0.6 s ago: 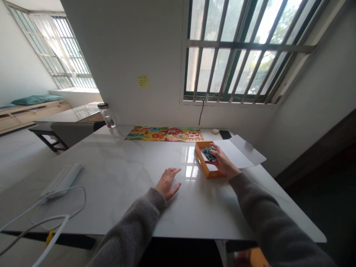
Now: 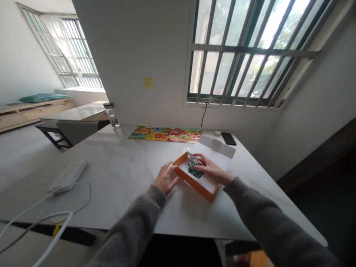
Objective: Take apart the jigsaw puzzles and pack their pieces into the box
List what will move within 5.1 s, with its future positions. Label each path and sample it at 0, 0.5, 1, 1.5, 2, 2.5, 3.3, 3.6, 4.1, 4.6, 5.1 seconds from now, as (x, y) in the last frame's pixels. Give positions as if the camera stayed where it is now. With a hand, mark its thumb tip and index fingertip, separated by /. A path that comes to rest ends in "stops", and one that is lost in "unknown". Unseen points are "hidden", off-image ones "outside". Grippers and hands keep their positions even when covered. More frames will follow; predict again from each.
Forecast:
stack of blue-green puzzle pieces: (195, 167) (185, 164) (186, 167) (186, 171) (220, 158) stops
orange cardboard box: (199, 174) (200, 173) (201, 173) (203, 174) (203, 174) (203, 175) (203, 173) (207, 170) (231, 164) (236, 164) (236, 164)
left hand: (176, 178)/(177, 167) (177, 178)/(178, 168) (178, 179)/(180, 180) (181, 182)/(181, 177) (181, 182)/(181, 179) (181, 182)/(181, 179) (179, 179)/(179, 176) (178, 179)/(179, 175) (182, 187)/(185, 181) (177, 168)/(179, 164) (170, 149)/(169, 144)
right hand: (193, 167)/(192, 155) (182, 171)/(182, 159) (184, 175)/(183, 159) (187, 174)/(191, 164) (199, 177)/(199, 181) (198, 171)/(196, 176) (191, 183)/(192, 180) (196, 179)/(198, 178) (221, 170)/(224, 170) (201, 165)/(198, 161) (189, 153)/(191, 148)

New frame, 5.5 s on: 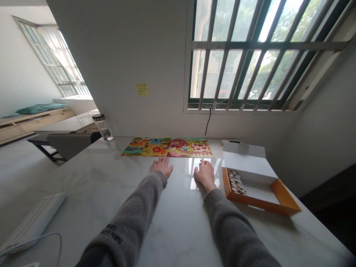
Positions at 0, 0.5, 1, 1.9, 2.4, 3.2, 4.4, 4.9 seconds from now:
farm jigsaw puzzle with red barn: (190, 148) (190, 148) (190, 148) (189, 148) (188, 152) (187, 159) (185, 178) (183, 189)
right hand: (198, 167)/(201, 161) (201, 164)/(206, 158) (202, 163)/(207, 156) (205, 158)/(211, 154) (206, 163)/(212, 158) (201, 170)/(206, 167) (203, 195)/(206, 187) (212, 207)/(210, 196)

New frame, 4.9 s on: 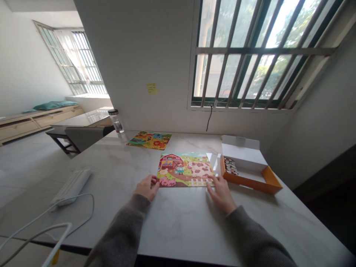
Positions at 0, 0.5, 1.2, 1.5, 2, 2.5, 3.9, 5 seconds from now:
farm jigsaw puzzle with red barn: (185, 170) (179, 169) (177, 167) stops
stack of farm puzzle pieces: hidden hidden hidden (201, 166) (191, 169) (191, 173) (203, 184) (183, 174)
left hand: (159, 183)/(158, 181) (197, 192)/(199, 181) (190, 172)/(192, 171) (192, 172)/(194, 177) (191, 169)/(193, 171) (191, 169)/(189, 172) (202, 184)/(202, 184) (183, 171)/(184, 172)
right hand: (209, 184)/(208, 177) (211, 179)/(208, 175) (203, 176)/(202, 178) (206, 174)/(202, 172) (197, 187)/(187, 184) (197, 179)/(199, 185) unknown

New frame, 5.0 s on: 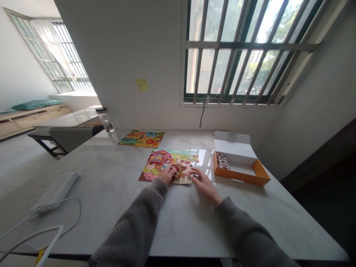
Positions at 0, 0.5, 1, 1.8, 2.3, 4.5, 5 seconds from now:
stack of farm puzzle pieces: (176, 171) (177, 170) (178, 174) (171, 167) hidden (165, 168) (166, 168)
left hand: (176, 168)/(178, 169) (176, 168)/(178, 168) (178, 166)/(179, 167) (169, 168)/(170, 164) unknown
right hand: (191, 177)/(190, 169) (185, 171)/(186, 161) (194, 166)/(193, 157) (188, 171)/(187, 164) (186, 161)/(186, 159) unknown

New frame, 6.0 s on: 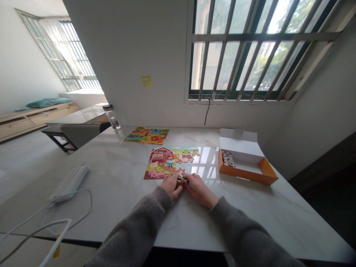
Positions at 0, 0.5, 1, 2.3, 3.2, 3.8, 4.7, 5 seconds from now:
farm jigsaw puzzle with red barn: (169, 162) (169, 162) (169, 162) (162, 174) stops
stack of farm puzzle pieces: (181, 179) (180, 181) (180, 178) (177, 180) (175, 173) (178, 173) stops
left hand: (181, 186)/(182, 179) (180, 187)/(181, 177) (176, 183)/(178, 177) (176, 182)/(179, 170) (175, 171)/(175, 169) (179, 174)/(175, 169) (178, 176)/(177, 171) (180, 179)/(179, 173)
right hand: (186, 185)/(180, 175) (185, 187)/(180, 170) (195, 160)/(193, 156) (186, 154)/(189, 156) (187, 169)/(190, 170) (183, 172)/(187, 174) (191, 170)/(188, 168) (187, 172)/(189, 170)

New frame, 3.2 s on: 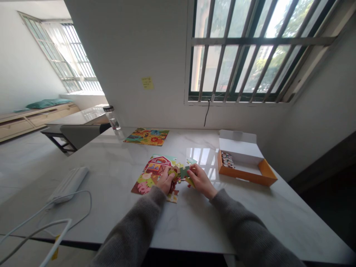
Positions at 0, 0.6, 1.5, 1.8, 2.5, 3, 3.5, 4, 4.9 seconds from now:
stack of farm puzzle pieces: (175, 174) (178, 174) (178, 174) (179, 174) (181, 174) (180, 176) (180, 176) (185, 178) (189, 181)
left hand: (175, 172)/(174, 171) (178, 175)/(174, 170) (178, 177)/(177, 172) (179, 180)/(178, 175) (181, 176)/(178, 173) (182, 179)/(178, 171) (182, 180)/(178, 175) (190, 182)/(184, 177) unknown
right hand: (187, 170)/(190, 171) (183, 173)/(187, 175) (190, 171)/(188, 169) (187, 173)/(189, 171) (186, 175)/(187, 170) (186, 179)/(184, 172) (196, 175)/(195, 164) (195, 170)/(196, 160) (194, 187)/(191, 172)

